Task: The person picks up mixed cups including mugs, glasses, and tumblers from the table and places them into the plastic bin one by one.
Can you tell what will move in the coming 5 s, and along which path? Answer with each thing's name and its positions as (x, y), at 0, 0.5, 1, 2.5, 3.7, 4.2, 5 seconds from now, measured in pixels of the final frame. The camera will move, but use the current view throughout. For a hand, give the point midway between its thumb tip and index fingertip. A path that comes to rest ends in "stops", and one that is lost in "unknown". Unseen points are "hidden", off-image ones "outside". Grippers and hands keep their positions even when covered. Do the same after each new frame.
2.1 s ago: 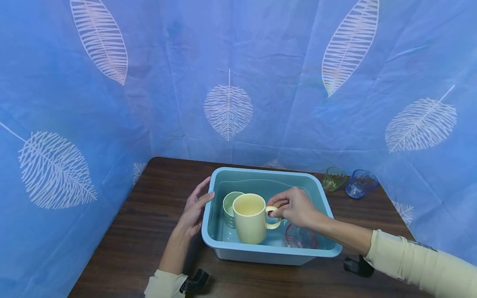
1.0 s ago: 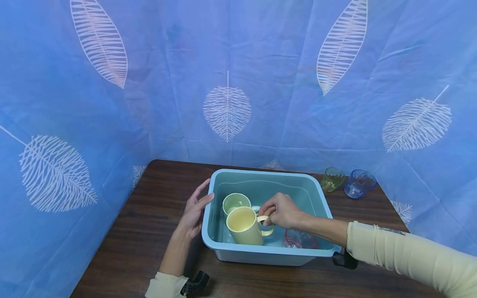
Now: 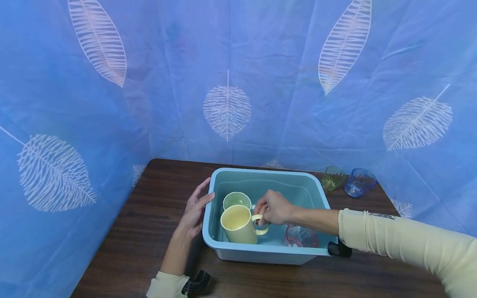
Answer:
pale yellow mug: (238, 224) (235, 227) (243, 233) stops
right hand: (263, 223) (260, 225) (260, 225) (290, 201) (317, 182) (330, 181) (342, 176)

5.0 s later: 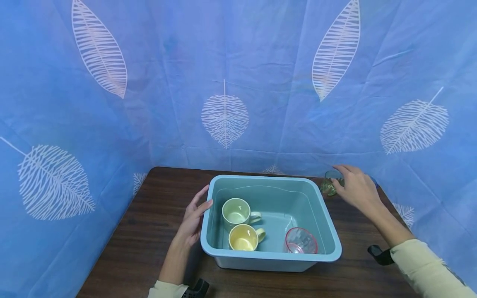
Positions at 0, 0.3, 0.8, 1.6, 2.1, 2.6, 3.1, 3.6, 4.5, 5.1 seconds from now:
clear blue tumbler: (361, 184) (361, 184) (361, 184) (361, 184) (361, 184) (361, 184) (361, 184) (361, 184) (361, 184) (353, 190)
right hand: (338, 174) (341, 179) (345, 181) (342, 182) (341, 183) (340, 184) (341, 184) (345, 184) (358, 183) (360, 195)

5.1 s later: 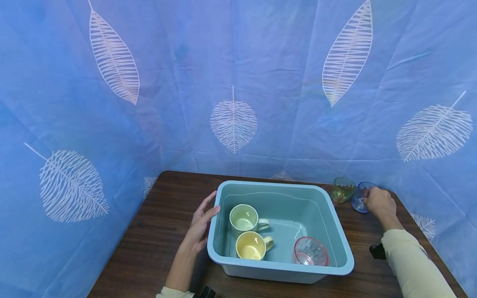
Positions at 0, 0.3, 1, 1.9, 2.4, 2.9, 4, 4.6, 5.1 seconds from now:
clear blue tumbler: (365, 197) (365, 198) (366, 202) (367, 202) (367, 201) (365, 199) (368, 201) (367, 200) (376, 195)
right hand: (373, 201) (374, 204) (371, 206) (378, 195) (380, 191) (381, 187) (384, 191) (384, 189) (387, 182)

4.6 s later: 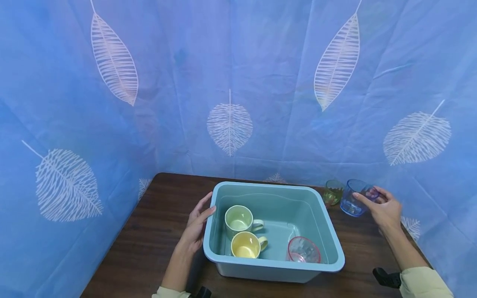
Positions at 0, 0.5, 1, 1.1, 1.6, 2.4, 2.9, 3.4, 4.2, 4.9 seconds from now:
clear blue tumbler: (356, 198) (362, 193) (358, 188) (358, 188) (346, 186) (341, 187) (337, 189) (326, 195) (317, 205) (309, 212)
right hand: (372, 190) (375, 183) (372, 179) (371, 178) (364, 178) (357, 180) (352, 182) (342, 189) (329, 200) (319, 206)

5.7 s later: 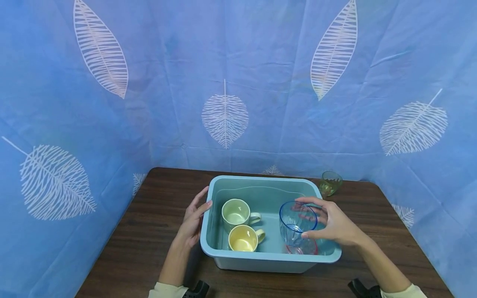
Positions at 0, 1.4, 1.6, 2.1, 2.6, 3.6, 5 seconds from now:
clear blue tumbler: (297, 222) (288, 233) (287, 233) (289, 229) (291, 230) (277, 234) (272, 240)
right hand: (305, 215) (294, 227) (292, 227) (293, 223) (296, 223) (280, 231) (277, 240)

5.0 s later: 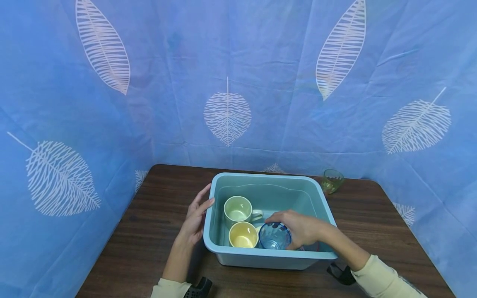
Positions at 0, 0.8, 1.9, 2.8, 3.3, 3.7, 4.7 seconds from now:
right hand: (279, 237) (286, 216) (308, 203) (318, 194) (328, 190) (330, 192) (330, 194)

